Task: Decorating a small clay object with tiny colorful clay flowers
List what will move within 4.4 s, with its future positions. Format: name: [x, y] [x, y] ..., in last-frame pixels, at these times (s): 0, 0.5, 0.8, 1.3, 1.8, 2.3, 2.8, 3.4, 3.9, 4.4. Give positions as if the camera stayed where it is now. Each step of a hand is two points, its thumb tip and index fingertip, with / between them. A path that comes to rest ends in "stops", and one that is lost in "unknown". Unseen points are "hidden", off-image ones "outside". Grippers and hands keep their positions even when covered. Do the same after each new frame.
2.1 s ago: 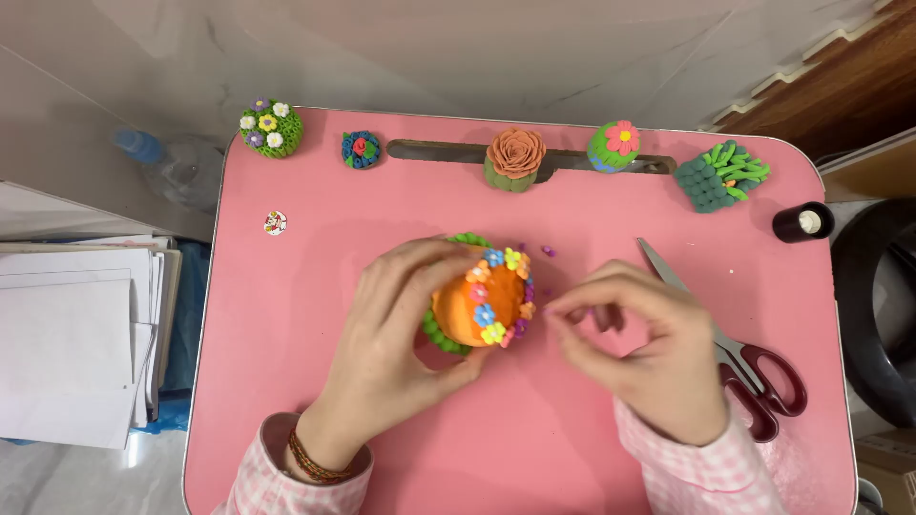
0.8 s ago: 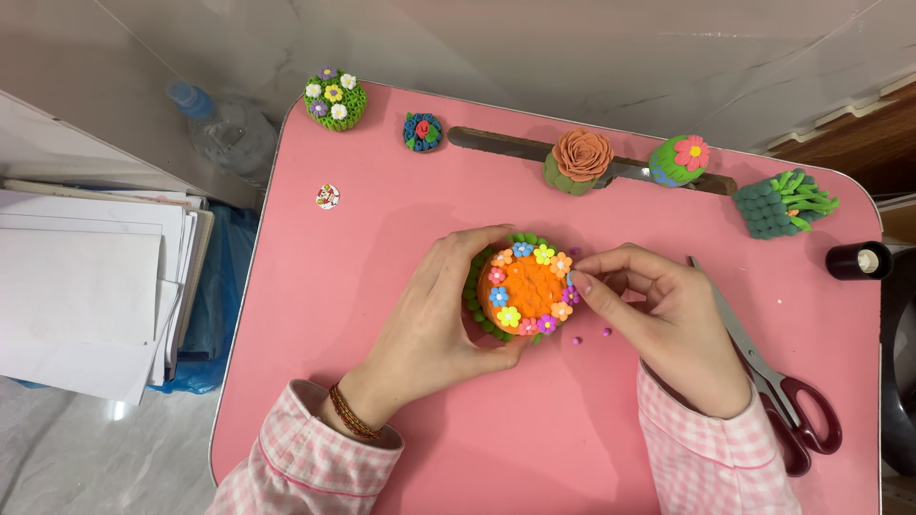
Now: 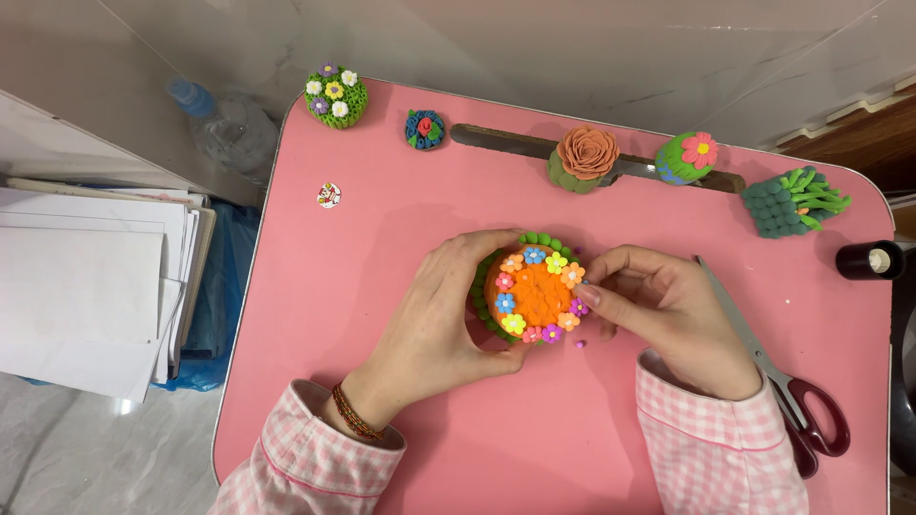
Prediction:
orange clay cake with green trim: [530, 289] [548, 295] [547, 293] [544, 294] [546, 291] [536, 289] [530, 287] [533, 288] [534, 286] [542, 284]
tiny blue clay flower: [589, 291] [598, 298] [597, 297] [594, 302] [604, 297] [587, 284] [549, 300] [551, 298] [551, 297] [558, 311]
tiny peach clay flower: [572, 275] [592, 291] [591, 287] [589, 287] [593, 284] [580, 264] [572, 258] [575, 261] [577, 257] [589, 273]
tiny blue clay flower: [534, 256] [555, 276] [556, 271] [555, 269] [556, 265] [542, 247] [535, 244] [538, 244] [539, 242] [553, 251]
tiny yellow clay flower: [555, 262] [578, 282] [578, 277] [576, 276] [579, 272] [564, 253] [558, 250] [560, 250] [560, 248] [576, 260]
tiny peach clay flower: [512, 263] [532, 285] [533, 280] [532, 277] [532, 271] [521, 254] [516, 252] [518, 251] [519, 250] [531, 259]
tiny purple clay flower: [551, 333] [566, 344] [565, 342] [563, 343] [565, 341] [562, 324] [552, 323] [559, 319] [562, 316] [564, 330]
left hand: [523, 343]/[521, 244] [536, 329]/[538, 267] [538, 331]/[535, 261] [541, 343]/[535, 258] [536, 346]/[539, 255] [537, 340]/[525, 239] [535, 338]/[521, 237] [540, 342]/[524, 238] [538, 338]/[526, 236] [537, 340]/[536, 243]
right hand: [581, 293]/[582, 294] [595, 318]/[599, 297] [598, 313]/[599, 287] [598, 307]/[593, 287] [610, 300]/[599, 282] [585, 303]/[594, 273] [554, 311]/[544, 292] [560, 295]/[585, 300] [568, 277]/[577, 283] [592, 295]/[597, 255]

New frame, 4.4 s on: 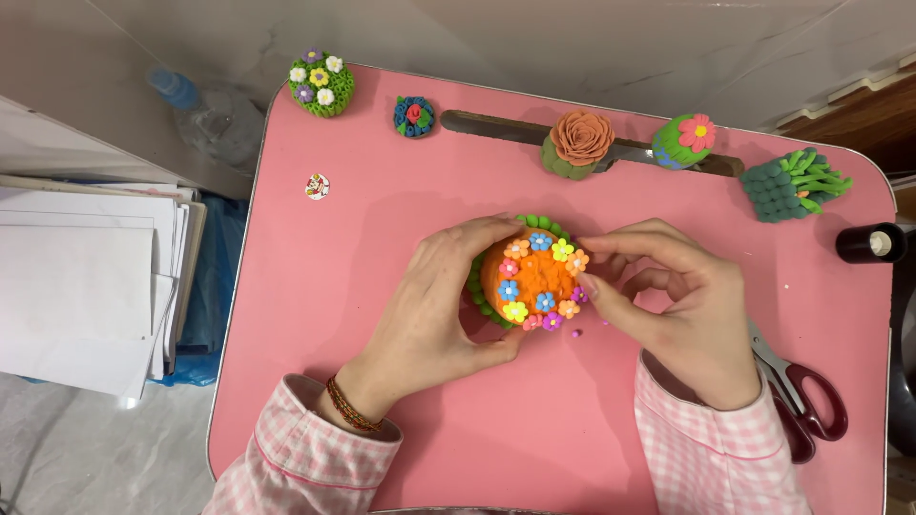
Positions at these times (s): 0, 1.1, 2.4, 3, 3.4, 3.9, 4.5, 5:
tiny blue clay flower: [545, 302] [541, 292] hidden [540, 311] [548, 319] [550, 321] stops
tiny peach clay flower: [577, 262] [535, 270] [515, 267] [529, 289] [540, 297] [544, 299] stops
tiny blue clay flower: [540, 240] [532, 234] [523, 228] [537, 250] [555, 257] [558, 259] [557, 254] [559, 250]
tiny yellow clay flower: [563, 249] [553, 239] [545, 233] [557, 266] [575, 267] stops
tiny purple clay flower: [580, 293] hidden hidden [576, 306] [582, 315] stops
tiny peach clay flower: [517, 249] [511, 240] [504, 235] [514, 256] [528, 262] [532, 262] stops
tiny purple clay flower: [551, 320] [548, 312] hidden [546, 331] [550, 337] [553, 340] stops
left hand: [525, 331]/[521, 233] [523, 328]/[515, 227] [521, 327]/[505, 223] [539, 334]/[511, 228] [541, 337]/[522, 242] stops
right hand: [581, 284]/[585, 244] [545, 272]/[546, 261] [553, 291]/[521, 262] [561, 257]/[546, 233] [560, 279]/[550, 240] [559, 281]/[559, 250] [559, 269]/[558, 246] [565, 250]/[567, 246]

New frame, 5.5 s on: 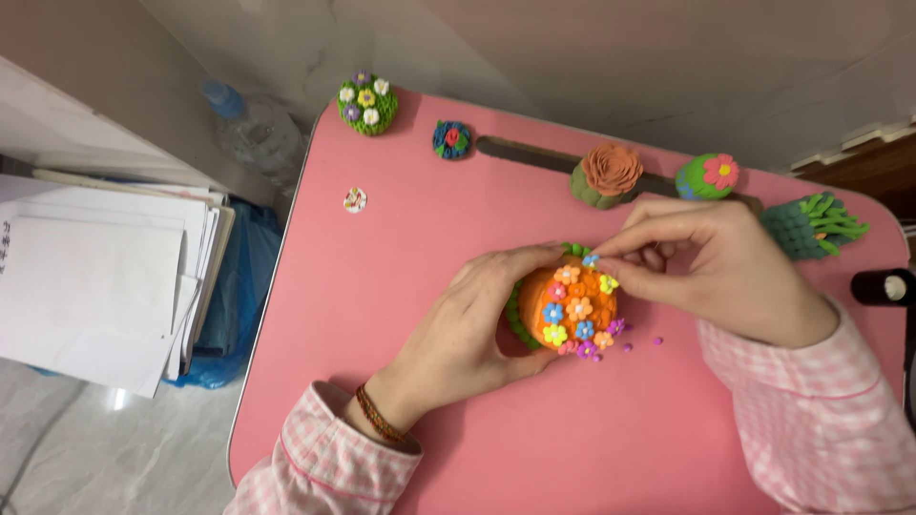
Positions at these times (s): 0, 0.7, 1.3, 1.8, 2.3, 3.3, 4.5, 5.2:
tiny blue clay flower: [584, 329] [572, 307] [570, 304] [572, 304] [572, 304] [572, 304] [582, 325] [584, 329]
tiny peach clay flower: [578, 308] [561, 284] [559, 283] [561, 282] [562, 282] [560, 282] [574, 304] [577, 306]
tiny blue clay flower: [590, 260] [599, 289] [581, 285] [586, 284] [586, 285] [586, 285] [599, 307] [601, 311]
tiny yellow clay flower: [607, 283] [586, 260] [584, 258] [586, 258] [587, 258] [586, 258] [602, 282] [603, 289]
tiny purple clay flower: [615, 328] [603, 310] [605, 306] [607, 304] [607, 304] [605, 303] [615, 325] [618, 329]
tiny peach clay flower: [567, 273] [546, 257] [543, 255] [546, 256] [545, 255] [546, 254] [562, 270] [564, 273]
tiny purple clay flower: [585, 349] [579, 328] [578, 325] [580, 326] [580, 326] [580, 325] [585, 345] [587, 350]
right hand: [602, 269]/[591, 258] [609, 298]/[615, 289] [605, 298]/[586, 289] [647, 296]/[635, 283] [617, 324]/[606, 294] [618, 301]/[608, 295] [610, 285]/[603, 274] [615, 290]/[604, 283]

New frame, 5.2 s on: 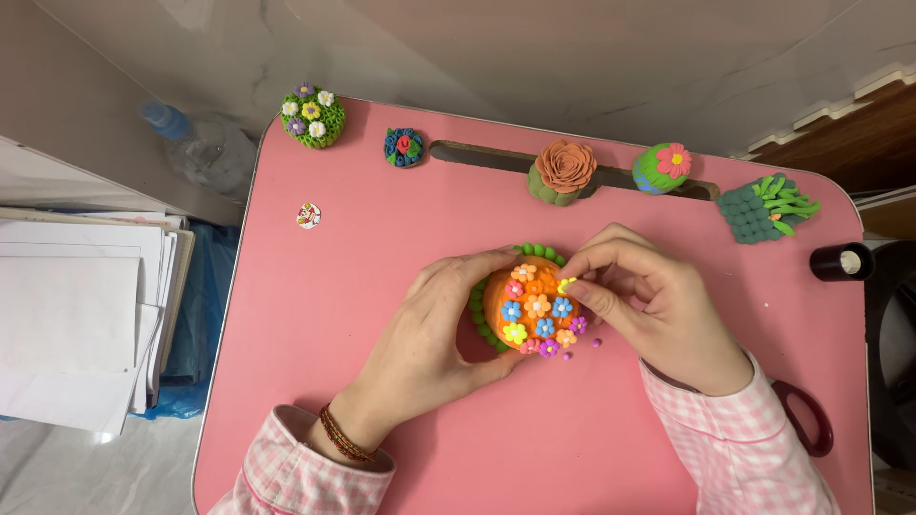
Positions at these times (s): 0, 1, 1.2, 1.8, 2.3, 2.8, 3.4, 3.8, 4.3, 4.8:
tiny blue clay flower: [545, 328] [541, 314] [539, 310] [543, 312] [536, 305] stops
tiny peach clay flower: [537, 305] [532, 293] [529, 287] [534, 290] [526, 284] stops
tiny blue clay flower: [561, 308] [558, 296] [555, 290] [558, 294] [551, 287] stops
tiny yellow clay flower: [565, 285] [645, 266] [646, 289] stops
tiny purple clay flower: [578, 325] [577, 315] [575, 310] [578, 314] [571, 305] [572, 305] [573, 309] [585, 313] [593, 280] [581, 293]
tiny peach clay flower: [522, 272] [519, 260] [517, 259] [521, 260] [511, 255] stops
tiny purple clay flower: [550, 348] [546, 337] [545, 333] [547, 335] [544, 328] stops
right hand: [576, 285]/[565, 278] [655, 269]/[649, 261] [657, 271]/[643, 257] [575, 280]/[573, 277] [671, 314]/[657, 301] [584, 324]/[573, 295] [579, 312]/[574, 300] [589, 318]/[596, 312] [599, 301]/[598, 272] [587, 301]/[584, 281]

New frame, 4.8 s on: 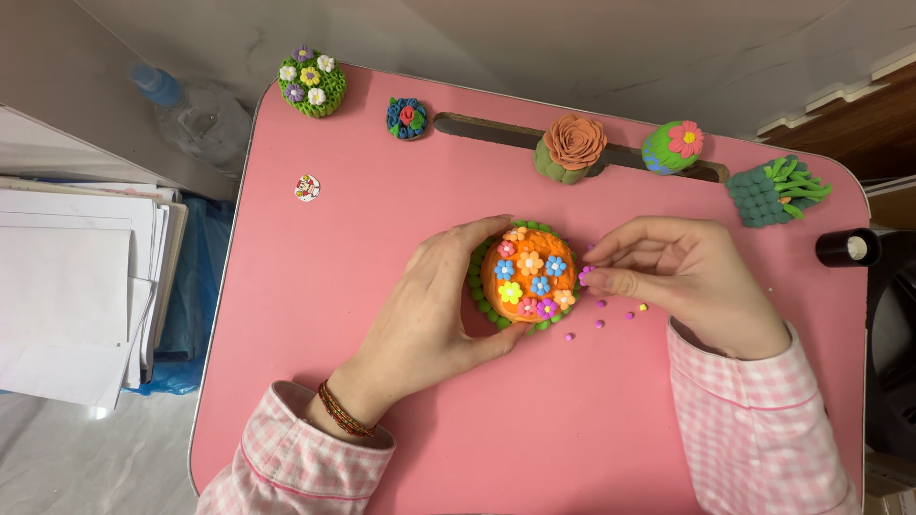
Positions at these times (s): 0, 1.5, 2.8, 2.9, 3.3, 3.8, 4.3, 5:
orange clay cake with green trim: [525, 275] [530, 283] [539, 302] [537, 300] [524, 273] [520, 272] stops
tiny blue clay flower: [540, 286] [548, 319] [559, 349] [555, 347] [543, 300] [534, 283] [532, 281] [526, 278]
tiny peach clay flower: [530, 263] [548, 299] [569, 333] [564, 332] [537, 277] [527, 260] stops
tiny blue clay flower: [555, 266] [569, 302] [586, 334] [582, 332] [560, 281] [551, 265] stops
tiny purple clay flower: [585, 275] [583, 306] hidden hidden [577, 288] [570, 272] [568, 270] [564, 287]
tiny peach clay flower: [515, 233] [545, 262] [588, 310] [591, 308] [616, 253] [559, 242] [552, 239] [560, 251]
tiny purple clay flower: [547, 308] [544, 336] hidden hidden [543, 321] [538, 306] [537, 303] [521, 302]
left hand: [531, 330]/[511, 227] [517, 325]/[523, 245] [523, 330]/[531, 257] [516, 329]/[531, 257] [514, 323]/[523, 235] [517, 323]/[509, 226] [520, 325]/[507, 225] [509, 320]/[503, 232]
right hand: [591, 283]/[589, 262] [561, 244]/[554, 231] [594, 323]/[589, 314] [598, 323]/[590, 312] [625, 258]/[620, 242] [569, 238]/[558, 236] [555, 238]/[573, 236] [606, 250]/[601, 245]

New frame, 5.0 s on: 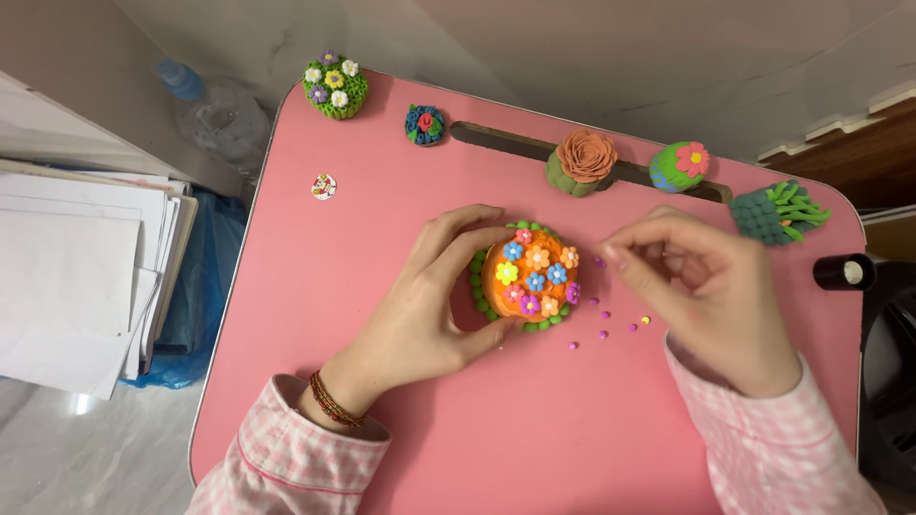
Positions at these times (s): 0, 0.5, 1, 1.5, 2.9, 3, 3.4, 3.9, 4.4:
orange clay cake with green trim: [525, 276] [519, 279] [516, 283] [515, 283] [515, 285] [515, 284] [518, 285] [529, 268] [509, 248]
tiny peach clay flower: [537, 257] [534, 256] [533, 260] [533, 259] [535, 264] [533, 263] [536, 267] [539, 258] [512, 253]
tiny blue clay flower: [557, 273] [555, 268] [555, 272] [555, 270] [555, 274] [555, 274] [556, 277] [567, 270] [544, 256]
tiny purple clay flower: [572, 292] [570, 283] [569, 286] [569, 285] [570, 286] [568, 287] [571, 289] [591, 284] [573, 262]
tiny peach clay flower: [570, 256] [562, 251] [558, 253] [558, 252] [558, 255] [556, 254] [561, 258] [579, 243] [553, 225]
tiny purple clay flower: [530, 305] [534, 305] [537, 311] [538, 309] [542, 309] [540, 310] [567, 306] [673, 312] [678, 308]
left hand: [517, 322]/[516, 236] [533, 328]/[512, 235] [538, 330]/[506, 247] [536, 332]/[506, 246] [540, 332]/[510, 250] [537, 332]/[508, 249] [536, 333]/[509, 248] [548, 326]/[510, 228] [530, 311]/[473, 220]
right hand: [613, 258]/[609, 253] [538, 310]/[558, 298] [542, 312]/[552, 302] [543, 307]/[555, 302] [547, 302]/[559, 304] [543, 304]/[557, 303] [570, 311]/[576, 305] [684, 318]/[677, 304] [590, 325]/[594, 333]

